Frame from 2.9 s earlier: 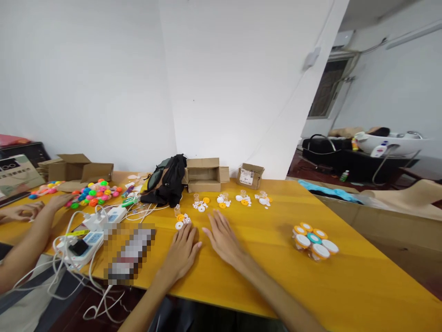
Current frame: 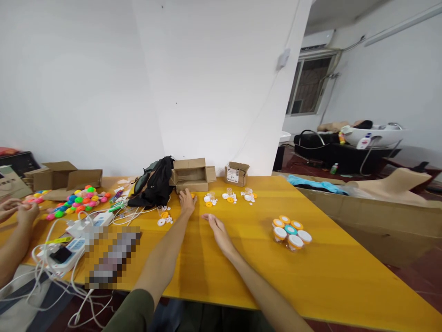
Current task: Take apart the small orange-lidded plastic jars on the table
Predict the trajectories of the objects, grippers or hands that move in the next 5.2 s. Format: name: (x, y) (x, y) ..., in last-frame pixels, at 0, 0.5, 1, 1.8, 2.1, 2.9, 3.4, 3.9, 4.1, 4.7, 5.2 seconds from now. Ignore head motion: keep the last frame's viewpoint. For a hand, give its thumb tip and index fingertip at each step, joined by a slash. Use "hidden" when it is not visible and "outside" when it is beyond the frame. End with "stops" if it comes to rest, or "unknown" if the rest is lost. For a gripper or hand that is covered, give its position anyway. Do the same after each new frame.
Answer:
orange jar lid: (280, 232) (280, 232) (280, 232) (280, 232) (280, 232) hidden hidden hidden hidden (265, 240) (264, 240)
left hand: (194, 197)/(190, 193) (195, 198)/(195, 196) (197, 199)/(196, 198) (187, 193)/(186, 189) (190, 201)/(189, 194) (170, 226)/(165, 217) (170, 220)/(169, 218) (174, 216)/(176, 210) (172, 213)/(175, 207) (173, 213)/(172, 209) (173, 213)/(171, 209)
right hand: (209, 215)/(199, 216) (207, 216)/(197, 219) (206, 217)/(197, 220) (207, 218)/(199, 222) (212, 246)/(208, 238) (272, 242)/(267, 224) (272, 243)/(264, 231) (269, 245)/(261, 234) (269, 245)/(261, 235) (266, 245)/(257, 237) (266, 244)/(256, 236)

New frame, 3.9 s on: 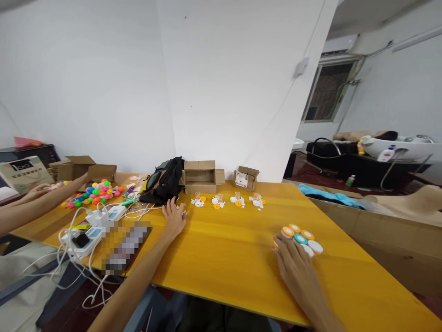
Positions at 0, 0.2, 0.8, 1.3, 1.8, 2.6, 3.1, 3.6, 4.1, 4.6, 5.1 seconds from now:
orange jar lid: hidden hidden (273, 246) (272, 246) (272, 245) (270, 244) (269, 244) (269, 244) (268, 245) (230, 225) (228, 229)
clear plastic jar body: hidden hidden hidden hidden hidden (268, 250) (268, 250) (267, 250) (267, 251) (233, 229) (234, 229)
left hand: (182, 213)/(185, 208) (180, 211)/(183, 205) (181, 210)/(180, 207) (181, 211)/(179, 207) (183, 210)/(181, 206) (185, 211)/(178, 200) (181, 215)/(176, 205) (180, 220)/(173, 213) (180, 226)/(176, 222) (231, 228)/(234, 225) (231, 235)/(229, 230)
right hand: (277, 251)/(269, 239) (277, 251)/(268, 241) (273, 250)/(265, 242) (273, 250)/(264, 241) (273, 251)/(264, 241) (269, 251)/(266, 235) (268, 252)/(264, 235) (267, 252)/(263, 236) (266, 250)/(262, 238) (230, 232)/(227, 223) (229, 232)/(231, 222)

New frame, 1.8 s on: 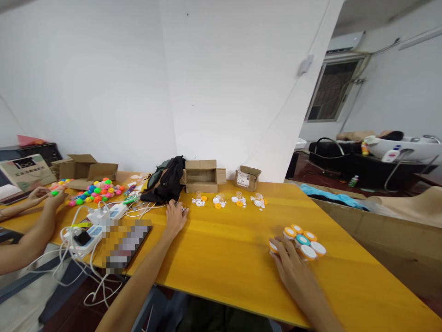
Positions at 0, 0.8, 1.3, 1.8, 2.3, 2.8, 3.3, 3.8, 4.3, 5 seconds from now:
orange jar lid: (274, 245) (272, 244) (271, 244) (271, 244) (270, 245) (232, 225) (230, 229) stops
clear plastic jar body: hidden (270, 251) (269, 250) (269, 250) (268, 252) (234, 229) stops
left hand: (184, 210)/(182, 206) (186, 211)/(179, 199) (182, 214)/(177, 204) (181, 219)/(174, 212) (181, 226)/(176, 221) (233, 228)/(235, 225) (232, 235)/(230, 230) stops
right hand: (275, 251)/(265, 241) (271, 251)/(267, 235) (270, 252)/(266, 235) (269, 252)/(265, 236) (268, 251)/(264, 239) (231, 232)/(228, 222) (230, 232)/(232, 222) (232, 226)/(231, 230) (230, 229)/(229, 225) (230, 230)/(228, 228)

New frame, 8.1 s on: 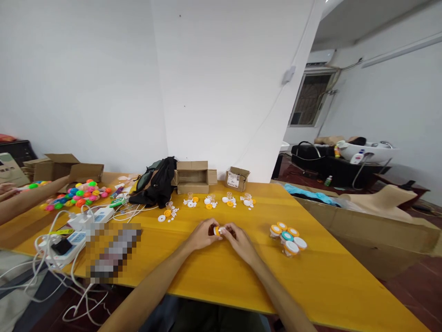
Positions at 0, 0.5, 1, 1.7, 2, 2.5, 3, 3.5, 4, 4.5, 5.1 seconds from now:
clear plastic jar body: (223, 231) (222, 230) (223, 229) (223, 228) (226, 226) (228, 221) (219, 217) stops
left hand: (222, 238)/(219, 232) (222, 237)/(219, 231) (223, 237)/(220, 232) (220, 236)/(221, 229) (219, 234)/(220, 230) (215, 236)/(218, 231) (217, 236)/(219, 231) (222, 232)/(221, 228) (223, 230)/(220, 227) (219, 229)/(220, 228) (219, 229)/(221, 228)
right hand: (221, 230)/(221, 231) (221, 231)/(220, 230) (221, 231)/(220, 230) (222, 230)/(220, 226) (225, 227)/(222, 222) (228, 223)/(226, 218) (220, 221)/(217, 213) (221, 228)/(219, 226) (219, 230)/(219, 225) (220, 228)/(219, 225) (221, 227)/(220, 228)

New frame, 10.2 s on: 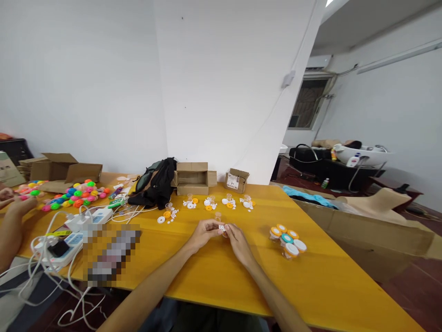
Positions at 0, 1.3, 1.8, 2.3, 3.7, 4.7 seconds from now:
small white gear insert: (220, 228) (218, 225) (209, 224) (209, 224) (220, 227) (216, 226)
left hand: (225, 232)/(225, 226) (222, 228)/(222, 223) (208, 225)/(212, 222) (208, 224)/(211, 227) (225, 230)/(224, 229) (205, 225)/(212, 225)
right hand: (225, 224)/(225, 236) (228, 222)/(226, 234) (226, 222)/(225, 230) (224, 224)/(220, 224) (225, 223)/(222, 234) (219, 222)/(215, 226)

